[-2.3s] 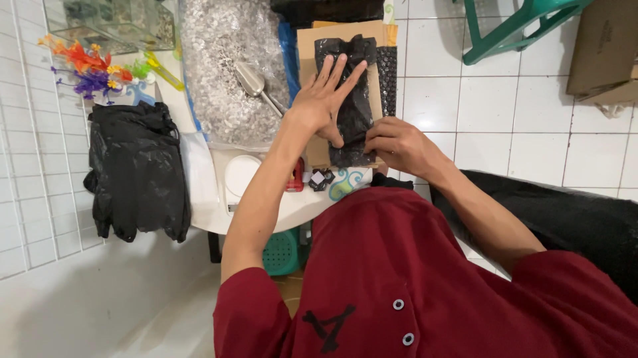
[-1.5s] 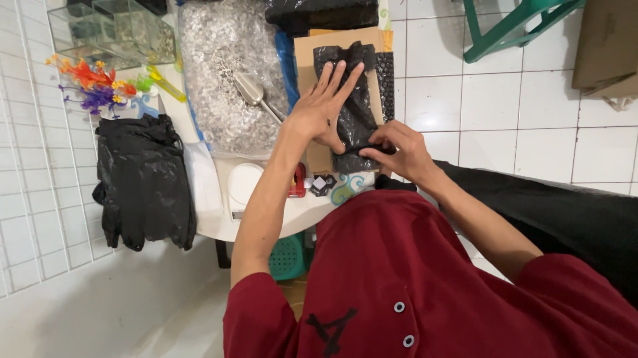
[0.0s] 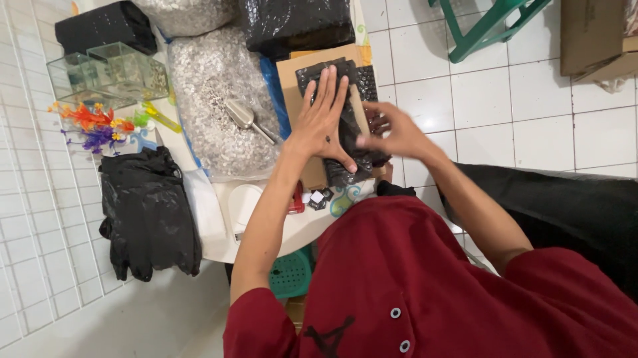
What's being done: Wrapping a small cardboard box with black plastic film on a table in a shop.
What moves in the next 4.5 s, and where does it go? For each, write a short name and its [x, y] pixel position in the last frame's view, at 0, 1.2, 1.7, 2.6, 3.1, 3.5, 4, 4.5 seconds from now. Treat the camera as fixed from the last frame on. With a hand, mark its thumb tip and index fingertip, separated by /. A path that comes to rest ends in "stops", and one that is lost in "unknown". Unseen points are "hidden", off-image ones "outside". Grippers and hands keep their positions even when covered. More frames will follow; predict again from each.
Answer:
left hand: [361, 175]/[344, 78] [360, 172]/[344, 74] [359, 172]/[345, 75] [365, 169]/[343, 74] [370, 164]/[344, 75] stops
right hand: [357, 143]/[360, 102] [376, 125]/[369, 97] [376, 153]/[378, 151] [376, 151]/[377, 153] [374, 157]/[371, 153] [368, 160]/[367, 160] [373, 157]/[368, 155] [371, 159]/[383, 151]

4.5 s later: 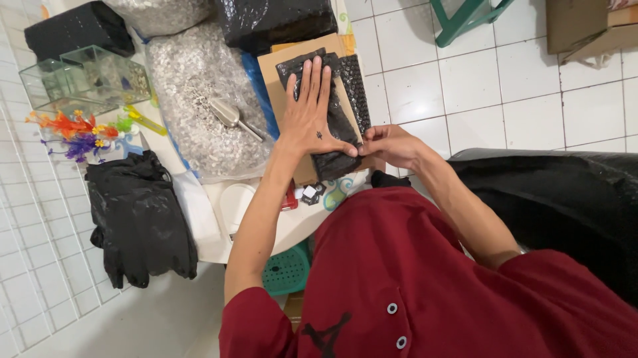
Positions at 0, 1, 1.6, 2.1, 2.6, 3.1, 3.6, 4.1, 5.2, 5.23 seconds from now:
left hand: [360, 155]/[326, 68] [364, 152]/[330, 67] [363, 150]/[328, 67] [363, 150]/[328, 67] [339, 139]/[336, 85] [351, 138]/[334, 76] [358, 154]/[329, 76] [342, 98]/[323, 64] [306, 73]/[303, 59] [305, 73]/[302, 59]
right hand: [360, 152]/[371, 143] [388, 117]/[373, 150] [417, 94]/[399, 95] [394, 106]/[393, 129] [330, 138]/[331, 113] [347, 139]/[327, 117] [357, 135]/[325, 124] [350, 143]/[316, 130] [344, 147]/[318, 135] [346, 144]/[319, 135]

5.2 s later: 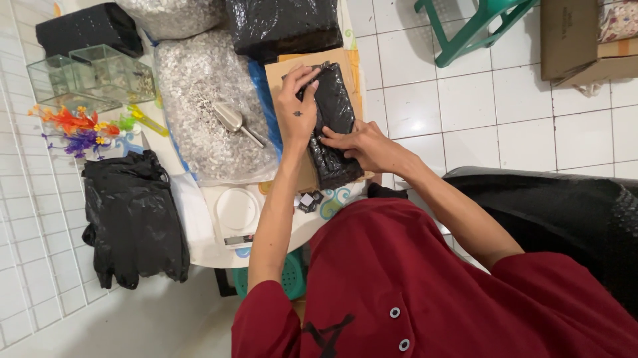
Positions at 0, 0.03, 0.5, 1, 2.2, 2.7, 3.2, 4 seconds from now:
box wrapped in black bubble film: [329, 125] [329, 125] [327, 124] [326, 123] [336, 119] [323, 123] [325, 144] [329, 136]
left hand: [313, 80]/[311, 66] [312, 79]/[310, 66] [296, 79]/[287, 62] [292, 78]/[281, 61] [294, 78]/[295, 87] [271, 90]/[270, 101] [274, 119]/[255, 112] [325, 131]/[312, 119]
right hand: [346, 154]/[321, 141] [347, 151]/[322, 141] [349, 147]/[321, 139] [304, 179]/[321, 142] [323, 160]/[319, 146] [334, 151]/[340, 155] [351, 142]/[361, 135] [342, 162]/[331, 114]

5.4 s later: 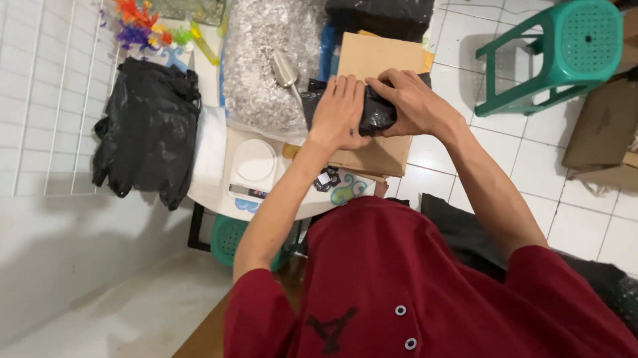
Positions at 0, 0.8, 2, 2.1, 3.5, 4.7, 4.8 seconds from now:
box wrapped in black bubble film: [365, 107] [367, 109] [368, 113] [368, 113] [367, 114] [363, 139] [364, 138]
left hand: [368, 135]/[358, 89] [382, 135]/[357, 88] [382, 137]/[355, 99] [382, 137]/[355, 98] [381, 138]/[355, 96] [360, 165]/[364, 122] [364, 165]/[365, 120]
right hand: [378, 134]/[364, 80] [378, 136]/[361, 86] [286, 186]/[287, 186] [286, 187]/[288, 188] [286, 196]/[289, 196] [375, 146]/[376, 105] [382, 145]/[383, 111]

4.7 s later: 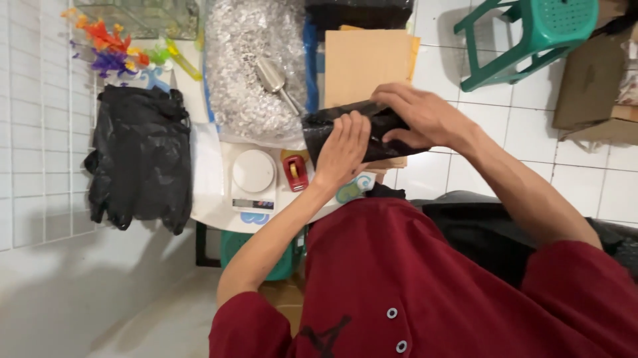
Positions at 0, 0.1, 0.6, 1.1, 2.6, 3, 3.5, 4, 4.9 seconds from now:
box wrapped in black bubble film: [365, 134] [365, 134] [367, 138] [374, 139] stops
left hand: [363, 160]/[364, 117] [368, 160]/[364, 115] [371, 147]/[367, 126] [370, 147]/[372, 131] [372, 150]/[373, 135] stops
right hand: [379, 140]/[375, 99] [386, 138]/[382, 104] [390, 122]/[389, 109] [392, 111]/[390, 111] [386, 129]/[389, 127] [385, 133]/[387, 134] [386, 137]/[387, 135] [384, 136]/[388, 134] [389, 141]/[385, 130]

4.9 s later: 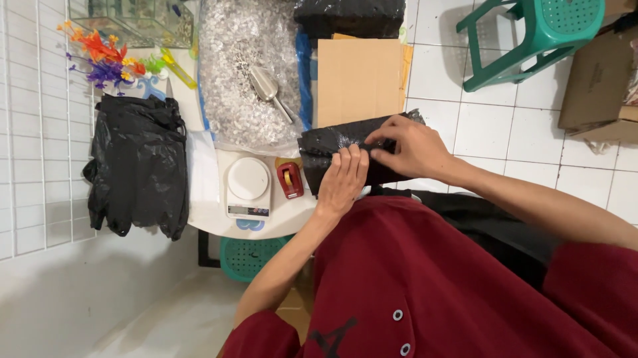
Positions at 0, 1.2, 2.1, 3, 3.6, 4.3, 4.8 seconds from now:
box wrapped in black bubble film: [363, 153] [357, 128] [361, 107] [360, 107] [354, 108] [330, 131] [379, 85]
left hand: [360, 164]/[362, 149] [336, 161]/[322, 104] [285, 95]/[308, 75] [299, 100]/[294, 93] [307, 110]/[295, 98] [276, 121]/[269, 104] [280, 75]/[294, 56]
right hand: [374, 154]/[371, 143] [395, 158]/[370, 99] [442, 67]/[408, 53] [423, 71]/[418, 61] [412, 85]/[416, 73] [380, 117]/[372, 111] [451, 71]/[431, 74]

